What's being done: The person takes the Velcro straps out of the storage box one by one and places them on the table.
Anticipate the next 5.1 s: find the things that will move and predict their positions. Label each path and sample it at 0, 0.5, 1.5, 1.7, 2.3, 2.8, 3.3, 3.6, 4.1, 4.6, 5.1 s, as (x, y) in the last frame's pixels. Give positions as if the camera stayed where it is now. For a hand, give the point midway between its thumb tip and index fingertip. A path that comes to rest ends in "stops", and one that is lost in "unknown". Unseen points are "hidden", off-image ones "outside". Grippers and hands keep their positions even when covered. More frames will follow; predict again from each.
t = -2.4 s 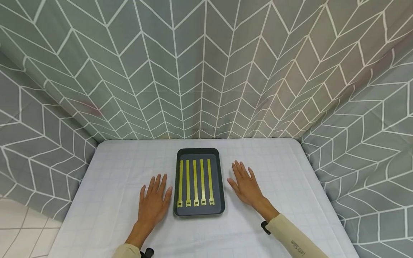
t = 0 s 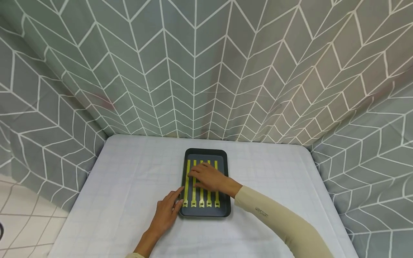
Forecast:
yellow Velcro strap: (187, 183) (187, 183) (188, 184) (189, 183) (188, 184) (188, 184) (188, 184) (189, 180) (196, 171) (212, 162) (228, 160)
right hand: (188, 183) (184, 184) (183, 189) (184, 188) (184, 187) (183, 188) (185, 187) (187, 183) (195, 172) (211, 163) (226, 162)

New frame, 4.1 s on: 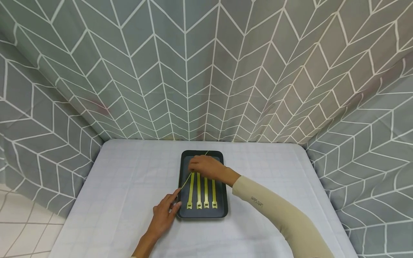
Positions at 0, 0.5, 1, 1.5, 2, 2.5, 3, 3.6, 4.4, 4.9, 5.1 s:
yellow Velcro strap: (192, 173) (207, 163) (223, 161) (235, 161) (249, 171) (258, 178) (264, 182) (265, 182) (265, 181) (259, 184) (259, 184)
right hand: (191, 173) (207, 164) (221, 162) (231, 159) (245, 166) (255, 173) (260, 177) (262, 178) (263, 178) (254, 171) (247, 170)

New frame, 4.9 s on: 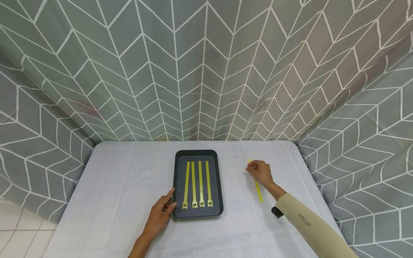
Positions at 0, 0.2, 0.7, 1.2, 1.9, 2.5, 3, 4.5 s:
right hand: (248, 169) (241, 167) (229, 165) (218, 164) (199, 172) (190, 178) (183, 183) (182, 187)

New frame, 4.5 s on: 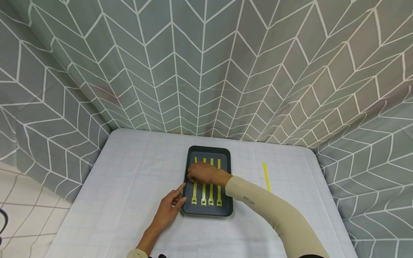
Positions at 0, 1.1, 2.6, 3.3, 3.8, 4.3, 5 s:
yellow Velcro strap: (196, 182) (195, 180) (217, 169) (231, 169) (238, 173) (247, 179) (260, 181)
right hand: (193, 184) (194, 181) (214, 171) (228, 169) (235, 171) (246, 176) (259, 179)

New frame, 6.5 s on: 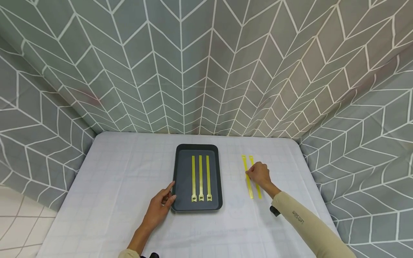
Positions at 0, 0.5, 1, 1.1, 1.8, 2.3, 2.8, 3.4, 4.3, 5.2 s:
right hand: (248, 174) (247, 175) (246, 170) (244, 169) (230, 164) (221, 163) (211, 166) (198, 173) (189, 181) (190, 183)

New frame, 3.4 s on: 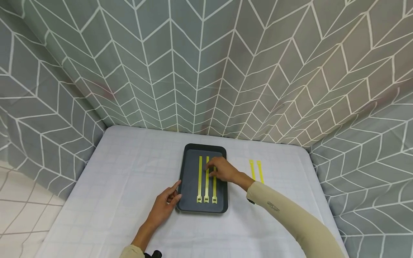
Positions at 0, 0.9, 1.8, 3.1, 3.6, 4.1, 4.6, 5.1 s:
yellow Velcro strap: (200, 179) (200, 179) (199, 180) (208, 164) (219, 160) (231, 163) (238, 168) (243, 176)
right hand: (206, 174) (196, 182) (197, 183) (206, 165) (217, 162) (227, 160) (236, 164) (244, 172)

